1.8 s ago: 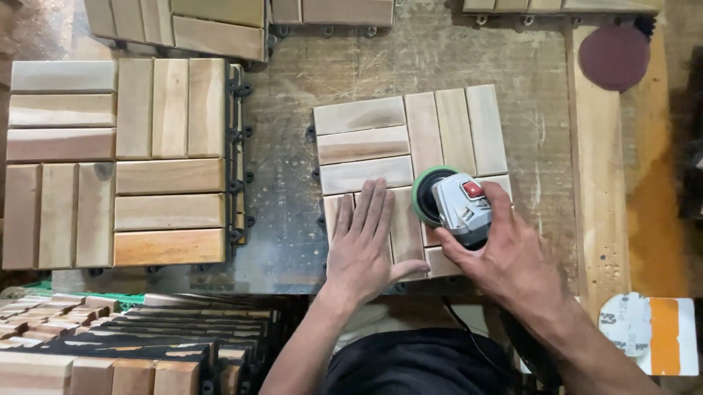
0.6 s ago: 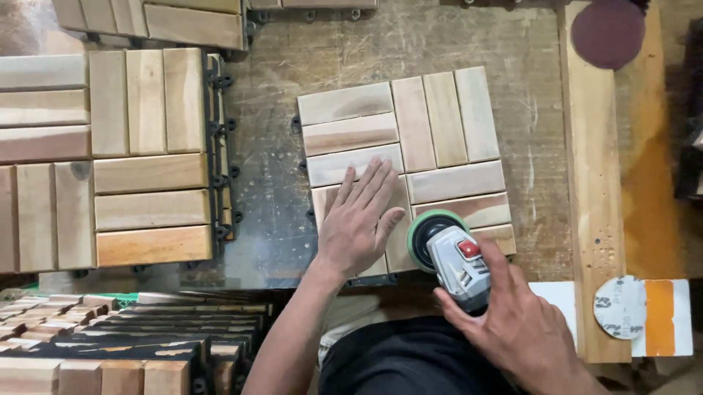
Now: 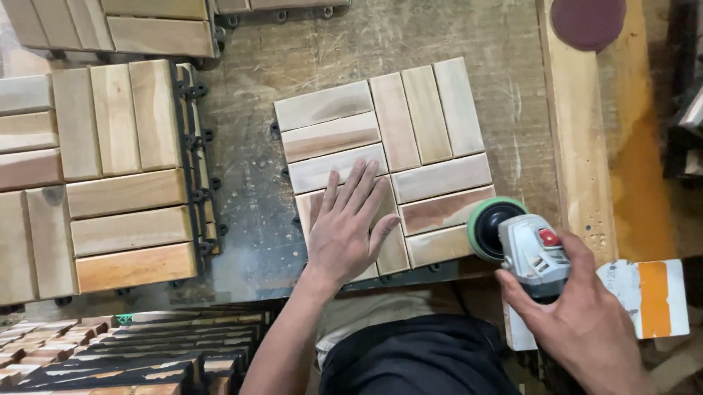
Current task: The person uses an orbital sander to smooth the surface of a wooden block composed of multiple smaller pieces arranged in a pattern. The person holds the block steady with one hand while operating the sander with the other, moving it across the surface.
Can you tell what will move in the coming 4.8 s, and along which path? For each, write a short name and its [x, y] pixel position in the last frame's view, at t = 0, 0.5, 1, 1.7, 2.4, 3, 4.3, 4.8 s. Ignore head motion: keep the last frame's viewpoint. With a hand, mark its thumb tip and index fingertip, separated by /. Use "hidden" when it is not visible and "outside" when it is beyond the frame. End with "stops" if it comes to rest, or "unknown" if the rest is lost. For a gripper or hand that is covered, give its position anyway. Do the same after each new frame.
orbital sander with green pad: [539, 268] [496, 275] [463, 272] [500, 234] [542, 272] [529, 200] [497, 238] [513, 170]
left hand: [400, 218]/[388, 175] [400, 217]/[388, 175] [395, 219]/[382, 171] [396, 218]/[383, 170] [402, 218]/[392, 176] [402, 215]/[388, 172] [397, 212]/[373, 161] [403, 208]/[374, 161]
right hand: [502, 280]/[555, 236] [463, 295]/[510, 235] [438, 299]/[476, 228] [468, 254]/[520, 202] [505, 286]/[562, 238] [490, 194]/[540, 160] [469, 253]/[514, 204] [473, 162]/[523, 118]

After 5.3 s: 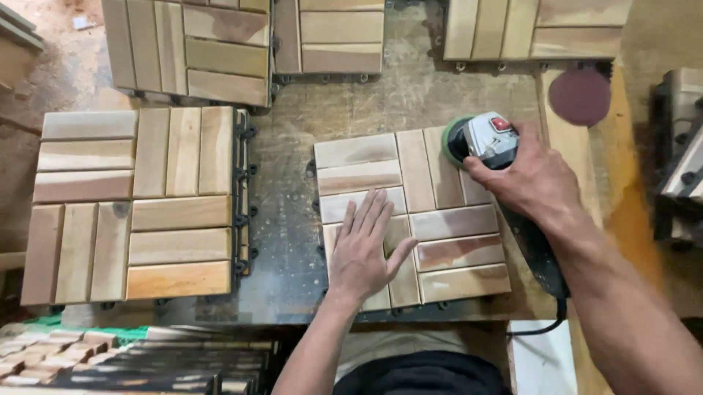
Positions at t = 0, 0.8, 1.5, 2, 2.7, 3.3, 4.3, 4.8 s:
orbital sander with green pad: [504, 170] [562, 202] [549, 200] [499, 232] [495, 201] [491, 193] [539, 185] [546, 200]
left hand: [416, 240]/[393, 201] [402, 189]/[373, 143] [402, 188]/[399, 137] [401, 177]/[396, 133] [399, 173]/[395, 133] [399, 171]/[394, 131] [385, 149]/[367, 133] [385, 151]/[365, 133]
right hand: [467, 159]/[514, 125] [537, 195]/[555, 168] [515, 205]/[559, 172] [474, 252]/[510, 202] [467, 211]/[507, 173] [459, 208]/[505, 167] [508, 194]/[541, 163] [510, 208]/[561, 178]

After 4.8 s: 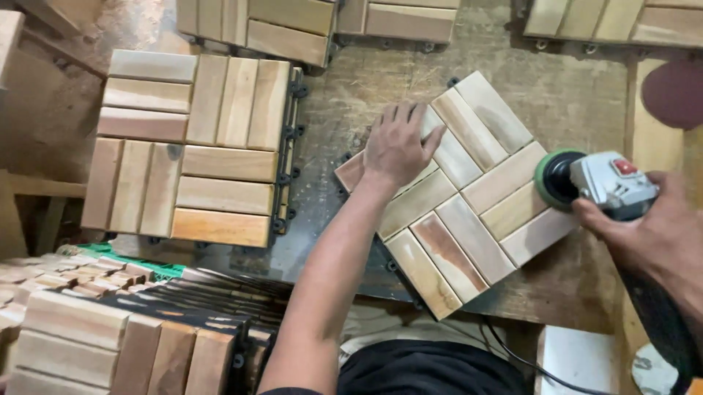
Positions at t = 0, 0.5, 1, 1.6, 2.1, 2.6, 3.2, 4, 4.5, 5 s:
orbital sander with green pad: [624, 204] [559, 251] [602, 271] [637, 250] [639, 248] [553, 261] [600, 191] [488, 219] [547, 232] [624, 203]
wooden slat deck tile: [459, 192] [457, 192] [460, 194] [460, 193] [459, 189] [459, 186] [460, 180] stops
left hand: [445, 128]/[425, 107] [444, 147]/[421, 109] [448, 193]/[406, 142] [443, 176]/[403, 132] [443, 172]/[405, 127] [443, 166]/[409, 120] [444, 156]/[413, 118] [428, 141]/[411, 114] [436, 145]/[417, 117] [435, 143]/[417, 119]
right hand: [579, 207]/[646, 182] [526, 268]/[575, 231] [562, 274]/[621, 244] [594, 245]/[660, 219] [600, 233]/[664, 219] [518, 266]/[574, 236] [561, 170]/[620, 158] [459, 225]/[505, 192] [514, 231]/[566, 210] [588, 175]/[646, 171]

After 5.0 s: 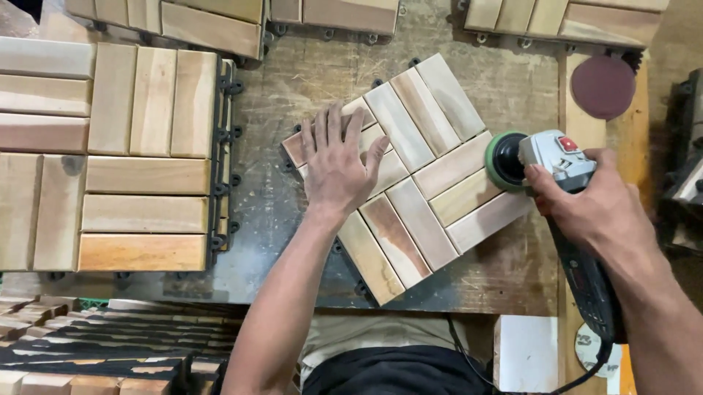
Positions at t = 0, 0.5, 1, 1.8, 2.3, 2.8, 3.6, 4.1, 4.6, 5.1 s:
orbital sander with green pad: [565, 192] [550, 181] [540, 176] [461, 193] [559, 181] [551, 213] [520, 214] [583, 230] [499, 282] [471, 287]
left hand: [385, 139]/[365, 114] [383, 138]/[364, 114] [382, 139]/[363, 113] [380, 138]/[354, 108] [382, 138]/[358, 111] [382, 138]/[360, 113] [382, 138]/[363, 115] [385, 139]/[362, 115] [384, 142]/[363, 113] [358, 138]/[357, 107]
right hand: [533, 167]/[581, 160] [516, 154]/[564, 148] [504, 151]/[557, 144] [427, 195]/[473, 163] [523, 155]/[578, 147] [515, 197]/[569, 184] [483, 208]/[538, 187] [554, 211]/[607, 199] [468, 293]/[519, 256] [439, 299]/[487, 261]

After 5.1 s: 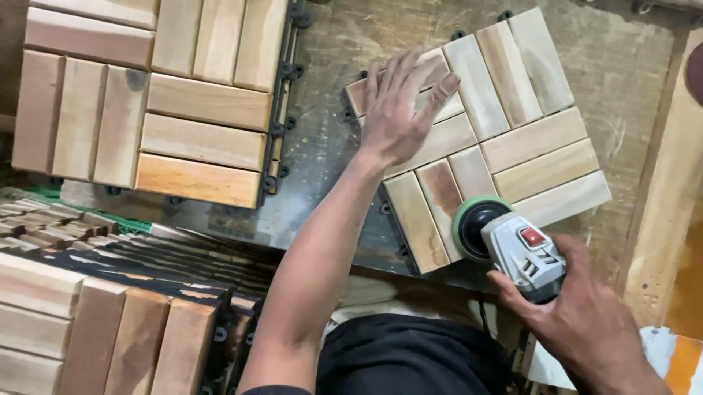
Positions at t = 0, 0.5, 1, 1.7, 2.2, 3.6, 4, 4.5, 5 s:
orbital sander with green pad: [531, 270] [490, 266] [482, 208] [655, 164] [648, 234] [478, 284] [513, 272] [626, 233] [645, 172]
left hand: [447, 86]/[438, 57] [407, 61]/[424, 48] [404, 57]/[414, 46] [463, 126]/[455, 65] [483, 130]/[472, 66] [468, 103]/[473, 76] [470, 108]/[460, 75] [476, 114]/[441, 59] [495, 197]/[460, 133]
right hand: [495, 276]/[552, 247] [458, 284]/[513, 237] [448, 222]/[504, 179] [625, 127]/[682, 126] [620, 207]/[670, 209] [445, 299]/[503, 258] [480, 280]/[537, 248] [595, 224]/[657, 212] [614, 143]/[672, 145]

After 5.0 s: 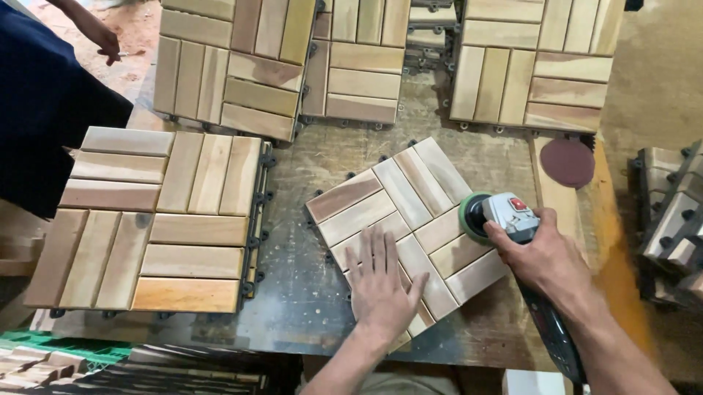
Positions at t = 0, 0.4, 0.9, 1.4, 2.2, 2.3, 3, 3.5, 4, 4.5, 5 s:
orbital sander with green pad: [522, 239] [471, 198] [433, 167] [472, 209] [547, 276] [530, 282] [487, 309] [567, 278] [503, 296] [418, 298] [394, 274]
left hand: [430, 273]/[388, 229] [413, 277]/[341, 240] [418, 282]/[344, 240] [413, 282]/[356, 227] [412, 184]/[377, 158] [413, 184]/[378, 158] [411, 187]/[380, 159] [409, 188]/[380, 163] [403, 209]/[382, 178] [336, 227]/[334, 204] [330, 224]/[334, 204]
right hand: [491, 223]/[536, 218] [434, 183]/[477, 177] [397, 157]/[447, 134] [440, 209]/[480, 183] [521, 259]/[562, 253] [507, 276]/[545, 265] [465, 325]/[505, 291] [537, 261]/[578, 254] [473, 294]/[521, 273] [395, 315]/[433, 274] [368, 291]/[407, 253]

